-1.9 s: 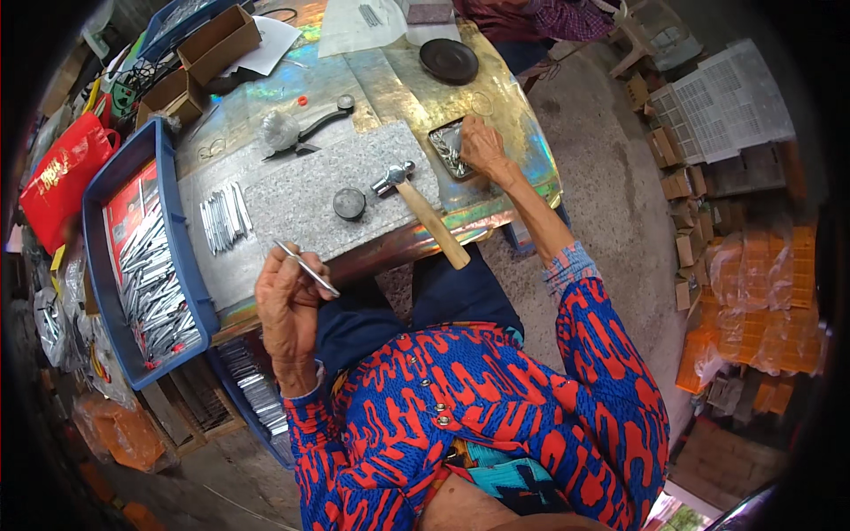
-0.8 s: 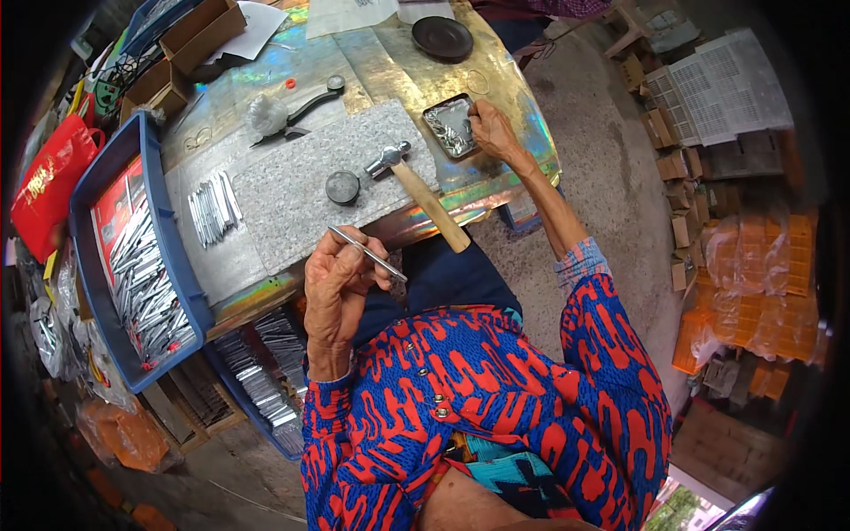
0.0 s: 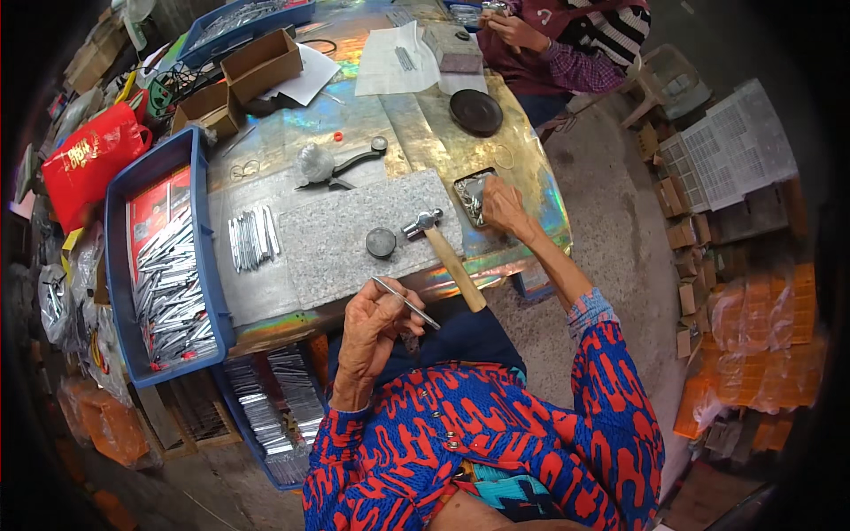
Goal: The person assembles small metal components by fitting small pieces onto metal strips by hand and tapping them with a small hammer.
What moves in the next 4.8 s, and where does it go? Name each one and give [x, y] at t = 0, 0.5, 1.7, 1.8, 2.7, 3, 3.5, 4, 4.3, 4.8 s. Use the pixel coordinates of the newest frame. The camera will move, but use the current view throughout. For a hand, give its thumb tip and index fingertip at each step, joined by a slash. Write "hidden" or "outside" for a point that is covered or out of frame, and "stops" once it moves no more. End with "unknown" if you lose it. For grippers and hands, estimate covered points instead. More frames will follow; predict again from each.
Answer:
thin silver metal strip: [406, 303] [412, 301] [391, 272] [383, 263] [363, 250] [379, 284] [388, 272] [369, 266] stops
tiny metal pin: hidden hidden hidden hidden [402, 243] [392, 254] [400, 262] [404, 264] [401, 264] hidden
left hand: [394, 296]/[400, 291] [404, 296]/[407, 290] [380, 268]/[381, 259] [373, 261]/[375, 252] [352, 250]/[360, 243] [382, 277]/[386, 275] [383, 280]/[378, 270] [378, 262]/[385, 258] stops
right hand: [489, 197]/[491, 189] [488, 202]/[489, 195] [486, 193]/[486, 192] [482, 195]/[481, 193] [411, 240]/[409, 240] [404, 243]/[401, 248] [400, 256]/[402, 255] [409, 257]/[409, 257] [410, 258]/[410, 260] [408, 261]/[411, 265]

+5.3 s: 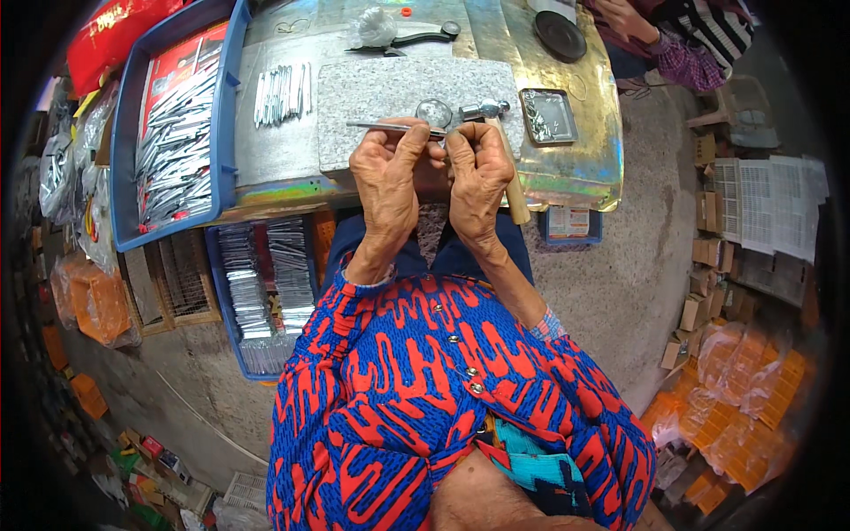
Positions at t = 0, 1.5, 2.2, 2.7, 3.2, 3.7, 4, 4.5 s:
small wooden-handled ball-peen hammer: [505, 154] hidden hidden [501, 146] [497, 116] [512, 141] [504, 153] [504, 153]
thin silver metal strip: [396, 127] [443, 92] [442, 112] [442, 120] [444, 119] [445, 118] [412, 88] [454, 109]
left hand: [421, 126]/[422, 125] [435, 101]/[435, 99] [434, 101]/[433, 101] [435, 102]/[436, 103] [434, 105]/[432, 104] [436, 103]/[440, 101] [423, 85]/[424, 87] [447, 124]/[447, 133]
right hand: [453, 134]/[454, 138] [476, 84]/[459, 80] [446, 134]/[452, 125] [513, 177]/[505, 186] [536, 158]/[550, 140] [525, 165]/[517, 182] [518, 167]/[524, 172] [455, 115]/[450, 99]

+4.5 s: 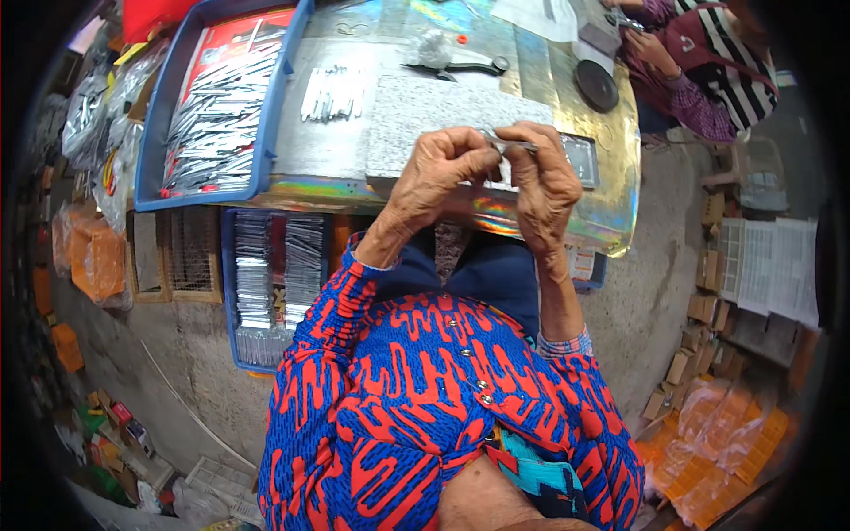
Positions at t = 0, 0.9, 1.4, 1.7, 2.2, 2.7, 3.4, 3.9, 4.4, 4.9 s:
thin silver metal strip: [506, 142] [320, 76] hidden hidden hidden hidden hidden hidden hidden hidden
thin silver metal strip: hidden hidden hidden hidden hidden hidden [249, 115] [395, 206] [424, 221] [444, 216]
left hand: [498, 155]/[494, 163] [319, 90]/[316, 87] [306, 94]/[306, 88] [244, 117]/[246, 109] [259, 128]/[257, 120] [245, 112]/[241, 109] [228, 123]/[227, 115] [389, 230]/[388, 209] [423, 238]/[427, 214] [449, 225]/[448, 213]
right hand: [507, 148]/[506, 133] [538, 160]/[526, 149] [557, 173]/[547, 162] [573, 175]/[565, 165] [579, 181]/[572, 172] [597, 179]/[591, 171] [593, 170]/[587, 163] [592, 169]/[591, 164] [583, 169]/[586, 168] [587, 163]/[589, 166]

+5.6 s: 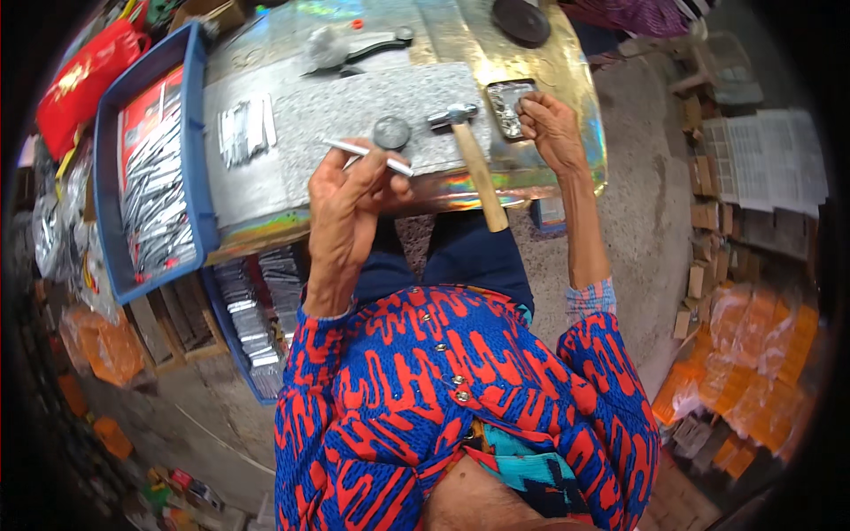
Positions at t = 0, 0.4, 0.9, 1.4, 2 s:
thin silver metal strip: [369, 155] [364, 148] [366, 151] [364, 155] [336, 153]
left hand: [373, 156]/[372, 149] [362, 142]/[369, 140] [365, 144]/[375, 145] [364, 148]/[372, 147] [340, 149]/[343, 145]
right hand: [525, 102]/[521, 101] [423, 137]/[420, 137] [411, 143]/[414, 140] [406, 139]/[411, 140] [484, 276]/[446, 272]

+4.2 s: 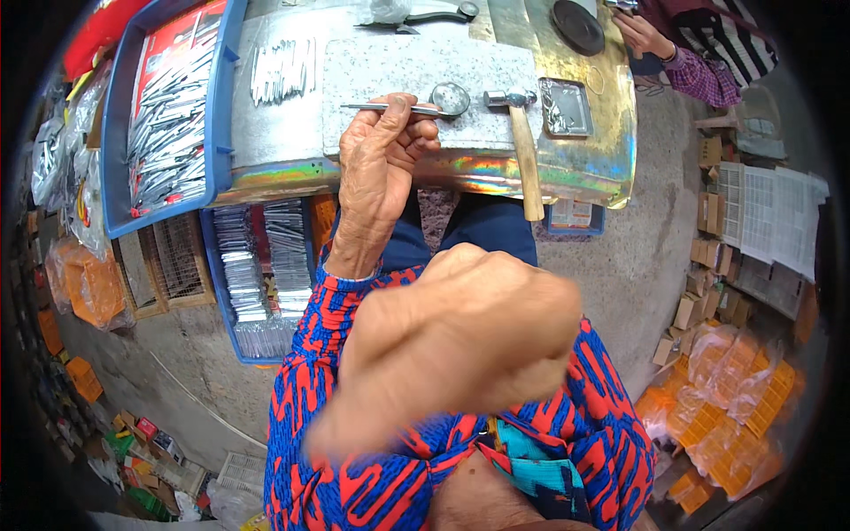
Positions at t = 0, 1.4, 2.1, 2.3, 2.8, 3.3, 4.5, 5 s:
small wooden-handled ball-peen hammer: [523, 147] [523, 147] [523, 147] [523, 147] [523, 147] hidden [630, 121] [534, 137]
thin silver metal strip: [392, 109] [399, 102] [431, 56] [435, 50] [466, 64] [464, 78] [461, 107] [465, 107]
left hand: [396, 103]/[410, 102] [431, 106]/[432, 101] [449, 73]/[452, 74] [451, 71]/[454, 72] [459, 80]/[460, 79] [457, 87]/[456, 85] stops
right hand: [409, 367]/[383, 392] [457, 121]/[454, 128] [472, 137]/[468, 120] [483, 146]/[478, 130] [492, 134]/[484, 121] [482, 68]/[467, 79] [578, 151]/[601, 121] [536, 162]/[538, 156]

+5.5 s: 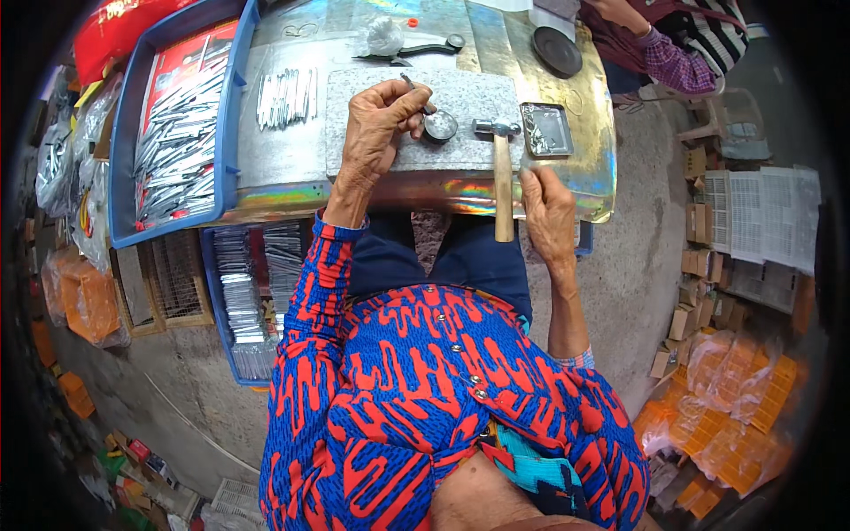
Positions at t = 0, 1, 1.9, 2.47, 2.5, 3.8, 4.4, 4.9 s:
thin silver metal strip: [416, 93] [453, 122] [259, 87] hidden hidden hidden hidden hidden
thin silver metal strip: hidden hidden hidden hidden hidden [294, 188] [400, 179] [418, 132]
left hand: [425, 92]/[428, 92] [445, 161]/[442, 163] [273, 105]/[271, 101] [213, 154]/[211, 141] [212, 154]/[211, 142] [264, 164]/[279, 152] [400, 185]/[403, 174] [421, 134]/[420, 126]
right hand: [523, 176]/[525, 183] [477, 93]/[448, 112] [502, 147]/[488, 140] [542, 153]/[532, 146] [543, 154]/[533, 147] [548, 136]/[548, 133] [549, 136]/[551, 137] [552, 128]/[550, 124]

